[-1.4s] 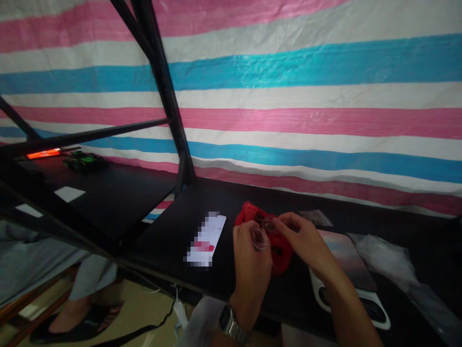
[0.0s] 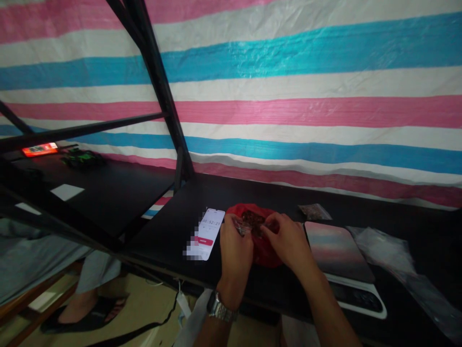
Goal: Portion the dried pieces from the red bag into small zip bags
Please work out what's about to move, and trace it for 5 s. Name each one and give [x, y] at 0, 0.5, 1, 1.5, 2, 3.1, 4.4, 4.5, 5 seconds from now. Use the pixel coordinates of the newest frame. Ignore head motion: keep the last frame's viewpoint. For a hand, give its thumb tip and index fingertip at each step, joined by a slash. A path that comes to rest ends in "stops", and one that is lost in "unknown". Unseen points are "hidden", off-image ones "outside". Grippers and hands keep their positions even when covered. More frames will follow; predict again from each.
small clear zip bag: [241, 227] [241, 233] [249, 231] [257, 228] [254, 228] [270, 227] [328, 247] stops
left hand: [241, 227]/[242, 221] [240, 234]/[242, 227] [245, 231]/[246, 216] [261, 228]/[258, 214] [259, 229]/[254, 214] [261, 217]/[263, 205] [298, 259]/[314, 265] [303, 266]/[321, 274] outside
right hand: [264, 225]/[265, 226] [254, 226]/[254, 224] [268, 212]/[267, 215] [264, 221]/[264, 217] [262, 223]/[262, 217] [281, 218]/[274, 217] [349, 228]/[345, 233] [355, 226]/[348, 228] [367, 223]/[357, 225]

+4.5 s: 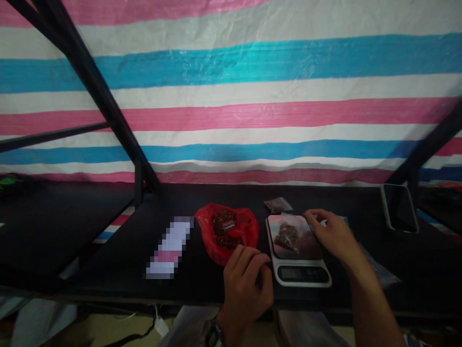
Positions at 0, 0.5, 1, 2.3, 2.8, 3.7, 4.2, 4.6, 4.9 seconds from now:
small clear zip bag: [288, 236] [288, 236] [288, 236] [238, 241] [240, 240] [294, 235] stops
left hand: [258, 260]/[272, 264] [326, 336]/outside [333, 345]/outside unknown
right hand: [305, 214]/[303, 216] [314, 209]/[309, 213] [304, 213]/[298, 214] [227, 221]/[223, 216] [223, 222]/[220, 218] [302, 213]/[300, 210] [316, 208]/[310, 208] [305, 210]/[300, 209] [304, 211]/[297, 211]

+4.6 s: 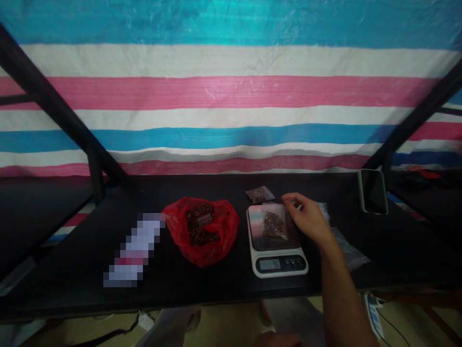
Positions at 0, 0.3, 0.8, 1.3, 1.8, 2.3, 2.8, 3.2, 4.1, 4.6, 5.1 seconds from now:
small clear zip bag: [274, 226] [274, 226] [261, 227] [188, 253] [173, 255] [182, 253] [195, 244] [193, 244] [221, 235] [270, 227] [270, 227]
small clear plastic scoop cup: [204, 219] [204, 219] [204, 219] [204, 219] [201, 219] [196, 218] [191, 232] [189, 227] [199, 220] stops
right hand: [285, 200]/[281, 199] [284, 201]/[278, 200] [266, 208]/[267, 211] [193, 217]/[191, 215] [194, 224]/[195, 225] [190, 216]/[198, 213] [191, 245]/[179, 232] [187, 241]/[176, 226] [209, 229]/[211, 231] [285, 207]/[283, 205] [288, 205]/[283, 207]

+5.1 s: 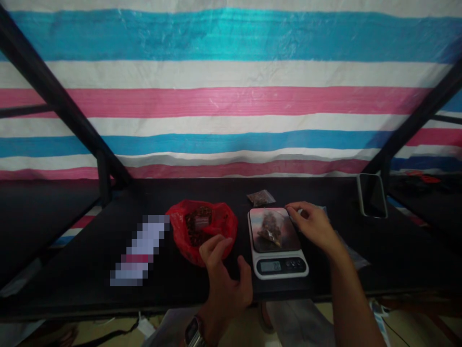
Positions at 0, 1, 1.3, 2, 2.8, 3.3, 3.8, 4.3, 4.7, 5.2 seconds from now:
small clear zip bag: [271, 228] [272, 228] [270, 230] [219, 233] [217, 241] [218, 241] [222, 239] [220, 236] [223, 227] [269, 227]
left hand: [236, 253]/[229, 238] [228, 249]/[223, 237] [229, 249]/[223, 237] [210, 228]/[210, 225] [201, 234]/[218, 235] [201, 234]/[212, 231] [207, 235]/[216, 227] [201, 238]/[207, 228] [200, 240]/[206, 219] [220, 243]/[227, 235]
right hand: [288, 207]/[283, 209] [277, 212]/[273, 213] [277, 211]/[274, 213] [211, 213]/[211, 203] [203, 224]/[201, 217] [204, 223]/[203, 217] [206, 226]/[204, 220] [199, 225]/[204, 216] [216, 219]/[224, 218] [283, 210]/[282, 210]

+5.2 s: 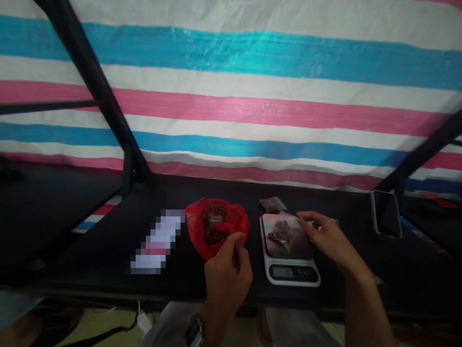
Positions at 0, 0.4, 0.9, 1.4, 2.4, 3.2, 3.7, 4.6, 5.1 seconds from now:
small clear zip bag: [281, 235] [281, 235] [281, 235] [281, 235] [282, 234] [243, 236] [240, 234] [246, 233] [252, 233]
left hand: [238, 242]/[245, 236] [245, 253]/[250, 254] [247, 246]/[259, 250] [247, 253]/[260, 256] [245, 252]/[257, 256] [237, 220]/[243, 228] [238, 221]/[241, 225] [239, 224]/[240, 225] [247, 225]/[249, 226]
right hand: [298, 218]/[296, 218] [318, 209]/[313, 206] [307, 212]/[302, 210] [297, 215]/[291, 217] [293, 216]/[289, 219] [249, 222]/[250, 212] [242, 222]/[244, 209] [245, 222]/[246, 203] [252, 223]/[253, 207]

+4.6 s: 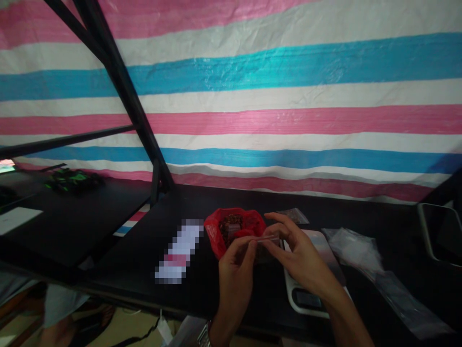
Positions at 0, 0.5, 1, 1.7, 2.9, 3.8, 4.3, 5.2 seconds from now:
small clear zip bag: [265, 248] [272, 249] [275, 245] [277, 215] stops
small clear plastic scoop cup: [234, 228] [234, 228] [234, 228] [234, 228] [234, 228] [234, 228] [236, 232] [240, 244]
small clear zip bag: hidden hidden hidden hidden [266, 257] [230, 255] [223, 261] [217, 256]
left hand: [258, 239]/[259, 240] [266, 240]/[268, 241] [262, 244]/[263, 233] [236, 250]/[245, 243] [269, 255]/[264, 236] [230, 254]/[232, 249] [227, 255]/[226, 249] [225, 246]/[221, 245]
right hand: [264, 238]/[264, 217] [272, 239]/[272, 221] [283, 222]/[291, 216] unknown

